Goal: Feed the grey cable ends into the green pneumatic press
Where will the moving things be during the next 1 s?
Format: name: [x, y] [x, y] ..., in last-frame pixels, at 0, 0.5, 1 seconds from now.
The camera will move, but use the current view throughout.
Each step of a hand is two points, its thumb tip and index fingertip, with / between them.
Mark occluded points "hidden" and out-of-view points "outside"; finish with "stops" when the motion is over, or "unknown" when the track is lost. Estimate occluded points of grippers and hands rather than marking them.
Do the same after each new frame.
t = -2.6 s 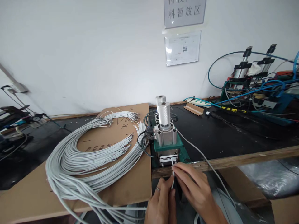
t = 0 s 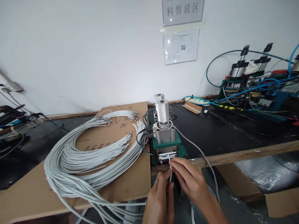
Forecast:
grey cable: [171, 174] [178, 204] [177, 219]
right hand: [178, 168]/[170, 163] [187, 212]/[177, 204] outside

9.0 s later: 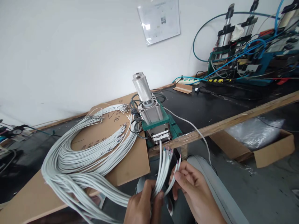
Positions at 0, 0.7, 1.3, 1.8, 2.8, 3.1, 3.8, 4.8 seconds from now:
bundle of grey cables: [112, 193] [107, 203] [113, 199] [116, 196] [112, 196] [112, 197] [110, 198] [105, 195]
grey cable: [174, 179] [175, 189] [173, 180] [170, 182] [167, 184] [167, 191] [165, 213] [163, 217]
left hand: [160, 191]/[160, 197] [160, 195]/[163, 201] [163, 199]/[171, 206] [160, 193]/[167, 197] [161, 194]/[166, 188] [163, 195]/[167, 196] [158, 189]/[160, 200] [156, 189]/[157, 197]
right hand: [174, 172]/[175, 179] [177, 179]/[174, 186] [174, 183]/[170, 192] [171, 168]/[170, 170] [166, 182]/[173, 186] [162, 192]/[172, 200] [163, 192]/[165, 202] [161, 197]/[159, 203]

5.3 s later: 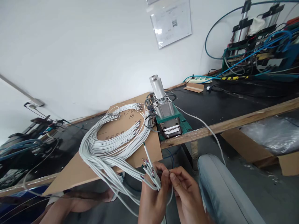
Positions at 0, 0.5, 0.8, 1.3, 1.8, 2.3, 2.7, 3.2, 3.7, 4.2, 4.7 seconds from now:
left hand: [167, 170]/[168, 178] [166, 170]/[168, 179] [168, 170]/[167, 173] [168, 170]/[168, 175] [167, 170]/[166, 170] [169, 172]/[168, 177] [168, 173]/[167, 177] [168, 183]/[167, 181] [169, 169]/[171, 174] [167, 170]/[169, 177] [169, 168]/[169, 175]
right hand: [172, 175]/[167, 179] [171, 174]/[168, 178] [171, 174]/[169, 179] [170, 175]/[170, 188] [171, 171]/[169, 182] [170, 175]/[170, 189] [170, 177]/[169, 189] [174, 181]/[173, 189] [174, 176]/[175, 189] [173, 178]/[173, 191] [171, 176]/[170, 187]

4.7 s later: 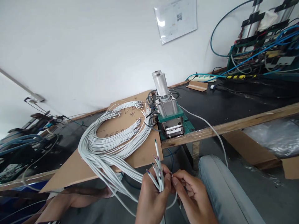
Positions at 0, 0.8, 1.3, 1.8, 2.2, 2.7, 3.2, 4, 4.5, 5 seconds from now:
bundle of grey cables: [128, 170] [128, 171] [132, 173] [134, 168] [136, 166] [135, 164] [136, 164] hidden hidden [133, 169]
grey cable: [176, 194] [177, 189] [184, 159] [179, 148] [177, 144] [176, 141] [176, 141] [180, 148] [181, 150] [181, 158]
left hand: [170, 170]/[170, 177] [169, 173]/[170, 178] [168, 184]/[182, 175] [169, 172]/[177, 159] [169, 169]/[176, 153] [168, 166]/[175, 150] [170, 164]/[176, 150] unknown
right hand: [172, 178]/[170, 189] [174, 174]/[172, 183] [184, 146]/[182, 156] [185, 153]/[176, 145] [184, 147]/[175, 140] [183, 144]/[174, 136] [183, 143]/[173, 135] [187, 155]/[176, 151] [189, 160]/[176, 154] [191, 165]/[180, 164]

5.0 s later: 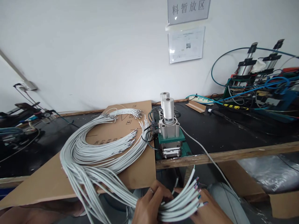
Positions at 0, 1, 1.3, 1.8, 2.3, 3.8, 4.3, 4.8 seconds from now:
bundle of grey cables: [121, 192] [120, 190] [117, 188] [118, 189] [119, 189] [119, 198] [117, 195] [119, 193]
grey cable: hidden hidden hidden [178, 204] [183, 218] [184, 186] [185, 201] [176, 223]
left hand: [171, 209]/[169, 205] [160, 198]/[165, 198] [154, 198]/[157, 200] unknown
right hand: [186, 196]/[174, 193] [187, 182]/[181, 187] [164, 198]/[160, 212] [176, 211]/[167, 217] outside [185, 186]/[180, 178] [185, 183]/[176, 186] [173, 204]/[165, 215]

